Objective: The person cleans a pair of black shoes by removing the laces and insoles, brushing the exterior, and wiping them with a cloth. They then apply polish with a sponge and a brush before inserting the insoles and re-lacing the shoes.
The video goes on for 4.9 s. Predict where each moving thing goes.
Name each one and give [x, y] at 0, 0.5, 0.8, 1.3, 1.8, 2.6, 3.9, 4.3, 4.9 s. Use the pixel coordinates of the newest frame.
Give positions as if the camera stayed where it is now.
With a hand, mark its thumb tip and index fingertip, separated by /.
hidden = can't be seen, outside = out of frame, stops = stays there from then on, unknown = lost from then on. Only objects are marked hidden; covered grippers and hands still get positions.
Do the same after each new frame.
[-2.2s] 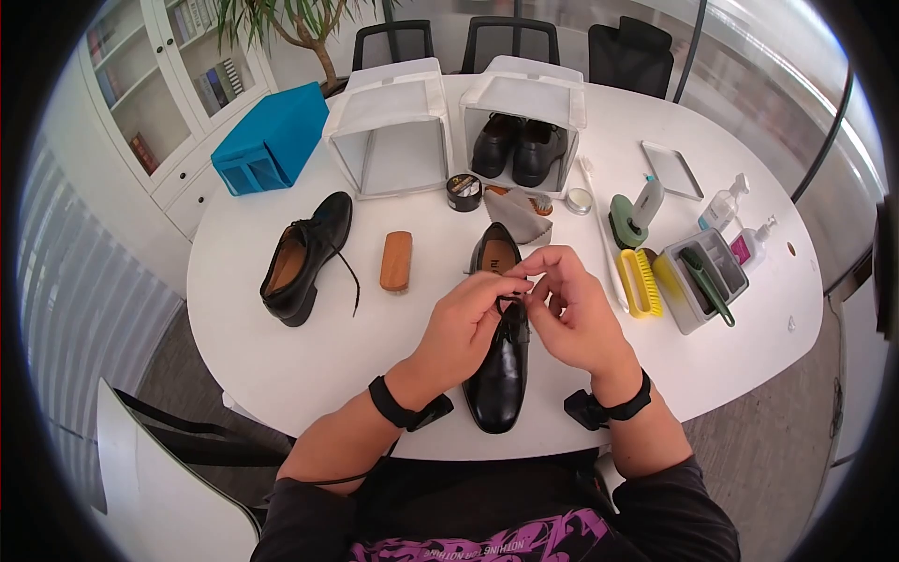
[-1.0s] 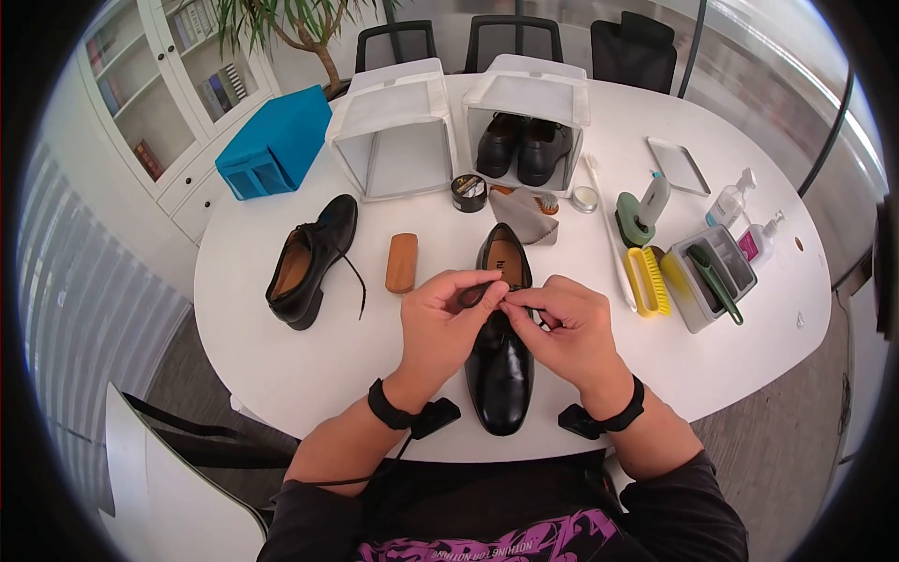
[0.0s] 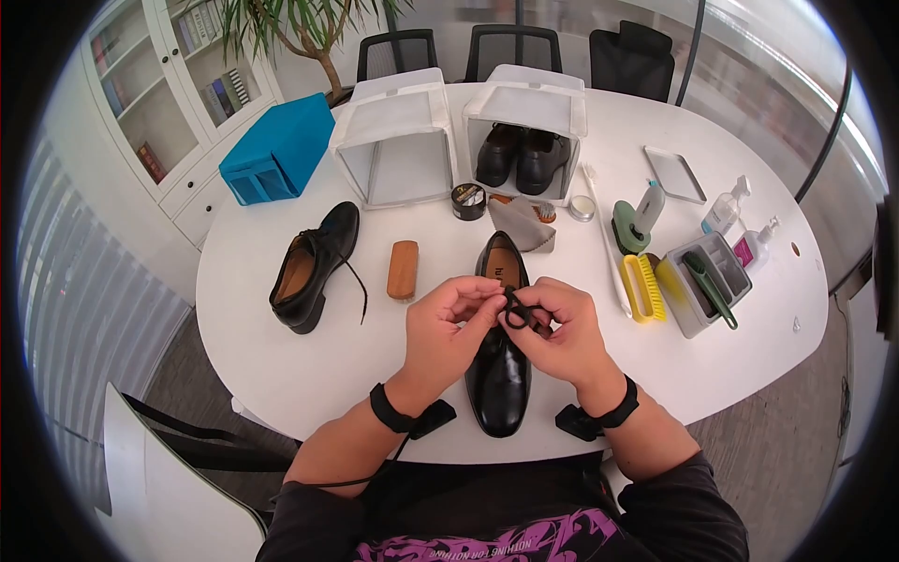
left hand: [494, 303]/[494, 284] [488, 298]/[488, 281] [462, 293]/[467, 278] [450, 298]/[461, 297] [448, 311]/[457, 314] [487, 314]/[494, 293] [453, 295]/[457, 298] [433, 272]/[441, 283] [396, 257]/[404, 272]
right hand: [505, 316]/[510, 308] [521, 291]/[525, 300] [523, 296]/[533, 309] [534, 300]/[554, 312] [541, 301]/[569, 311] [568, 268]/[542, 302] [528, 326]/[527, 297] [545, 281]/[526, 297] [587, 302]/[562, 296]

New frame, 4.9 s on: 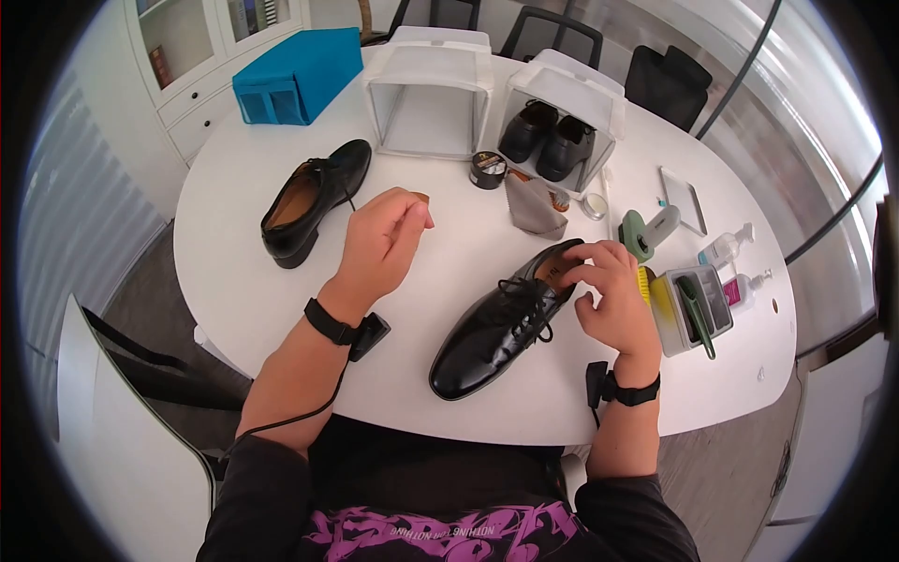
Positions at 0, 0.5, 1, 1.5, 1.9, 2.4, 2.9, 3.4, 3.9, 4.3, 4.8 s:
black leather lace-up shoe: [506, 320] [508, 321] [519, 320] [507, 320] [510, 324] [517, 333] [517, 236] [439, 160] [443, 114] [450, 106] [453, 115]
wooden shoe brush: [419, 200] [419, 200] [419, 200] [419, 200] [419, 200] [404, 217] [406, 216] [408, 218] [409, 216] [411, 217] [418, 223]
left hand: [419, 205]/[422, 223] [400, 197]/[402, 213] [431, 221]/[429, 238] [401, 200]/[398, 216] [390, 193]/[390, 204] [418, 237]/[403, 201] [420, 238]/[398, 216] [419, 239]/[398, 214] [418, 238]/[400, 217] [418, 238]/[399, 216] [424, 244]/[405, 225]
right hand: [593, 298]/[572, 286] [585, 310]/[585, 290] [534, 346]/[536, 281] [607, 302]/[589, 285] [609, 320]/[593, 295] [595, 386]/[618, 359] [576, 347]/[608, 329] [443, 190]/[474, 201] [425, 131]/[452, 130] [438, 123]/[460, 115] [386, 148]/[403, 120]

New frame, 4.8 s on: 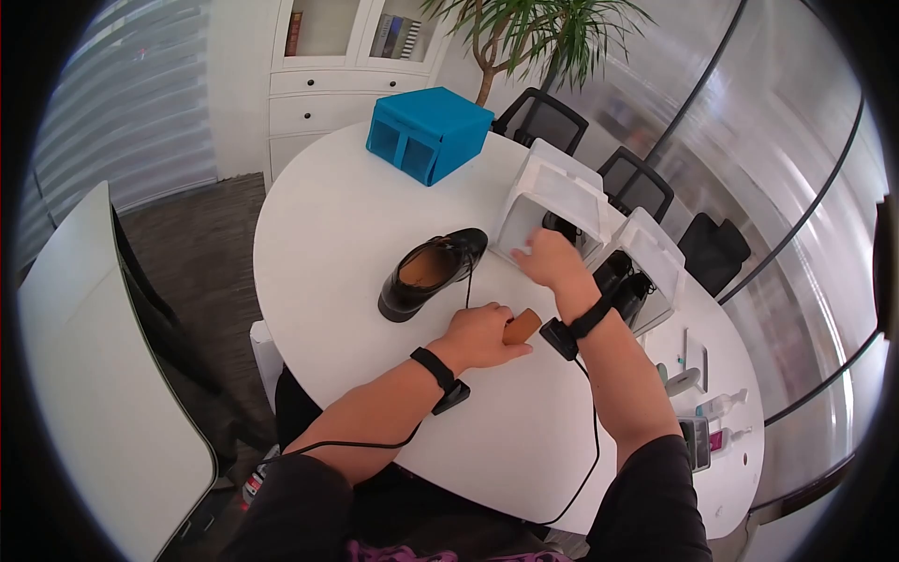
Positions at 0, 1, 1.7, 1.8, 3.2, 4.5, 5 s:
black leather lace-up shoe: [431, 273] [474, 286] [498, 333] [501, 343] [537, 390] [543, 403] [547, 405]
wooden shoe brush: [520, 329] [543, 371] [650, 382] stops
left hand: [522, 348]/[506, 325] [538, 403]/[545, 372] [522, 308]/[513, 290] [514, 316]/[506, 294] [538, 376]/[536, 372] [566, 360]/[584, 344] [571, 366]/[598, 352]
right hand: [513, 255]/[532, 235] [511, 315]/[503, 299] [526, 374]/[524, 351] [527, 394]/[526, 367] [582, 392]/[577, 396] [599, 389]/[599, 374] [587, 383]/[578, 367]

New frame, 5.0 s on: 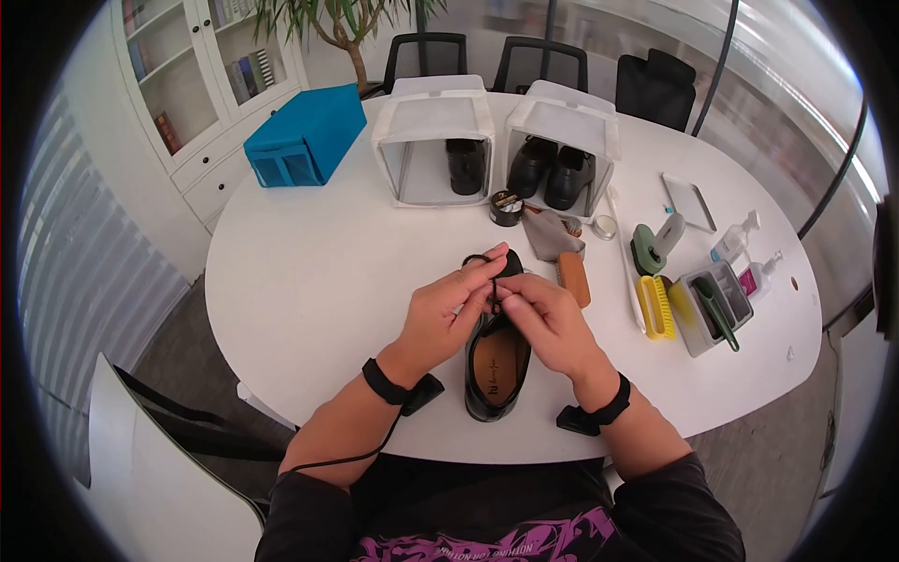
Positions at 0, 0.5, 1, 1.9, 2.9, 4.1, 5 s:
left hand: [484, 289]/[504, 259] [503, 309]/[496, 238] [499, 306]/[501, 272] [500, 298]/[504, 285] [453, 267]/[444, 264] [504, 298]/[497, 311] [502, 291]/[488, 309]
right hand: [509, 300]/[499, 284] [517, 294]/[519, 287] [533, 300]/[522, 293] [548, 275]/[531, 291] [578, 254]/[561, 263] [528, 310]/[531, 318] [525, 314]/[533, 309]

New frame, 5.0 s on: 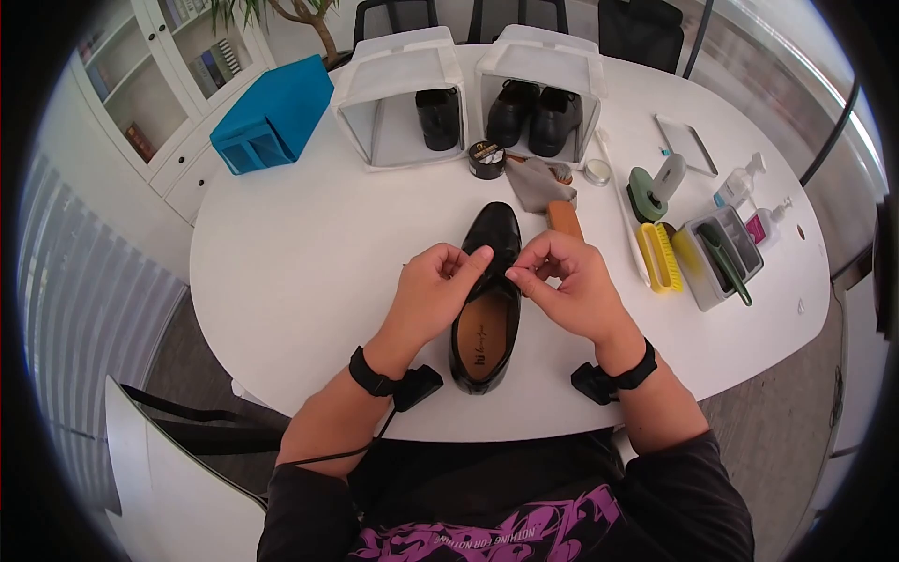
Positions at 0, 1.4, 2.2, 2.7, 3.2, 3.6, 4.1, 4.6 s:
left hand: [484, 251]/[472, 273] [467, 232]/[484, 232] [510, 279]/[516, 269] [511, 265]/[516, 261] [504, 254]/[506, 248] [489, 246]/[495, 242] [494, 256]/[508, 239] [495, 269]/[504, 245]
right hand: [511, 277]/[520, 270] [531, 256]/[525, 250] [523, 273]/[524, 254] [537, 254]/[524, 228] [531, 252]/[526, 239] [506, 278]/[510, 270] [501, 276]/[502, 266] [506, 268]/[507, 266]

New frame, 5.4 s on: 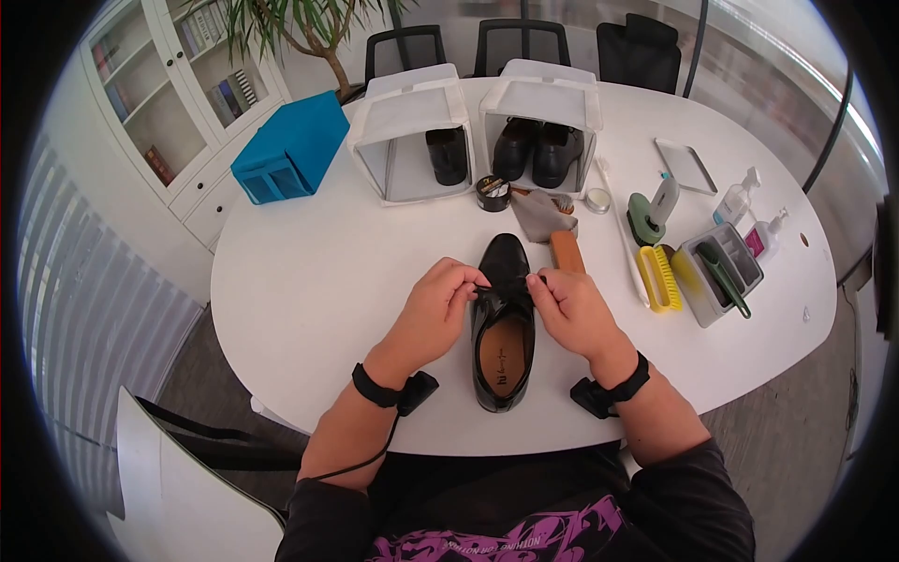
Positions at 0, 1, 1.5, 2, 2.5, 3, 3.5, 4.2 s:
black leather lace-up shoe: [503, 322] [503, 322] [503, 322] [495, 325] [456, 274] [421, 282] [409, 282] [383, 178]
left hand: [461, 286]/[481, 284] [459, 299]/[470, 300] [456, 280]/[461, 272] [479, 331]/[489, 279] [422, 282]/[422, 252] [366, 240]/[364, 230] [353, 240]/[358, 241] [349, 237]/[353, 239]
right hand: [530, 281]/[548, 300] [544, 285]/[561, 311] [573, 260]/[574, 294] [544, 277]/[531, 259] [553, 284]/[563, 216] [495, 333]/[487, 276] [434, 347]/[453, 308] [380, 200]/[396, 169]

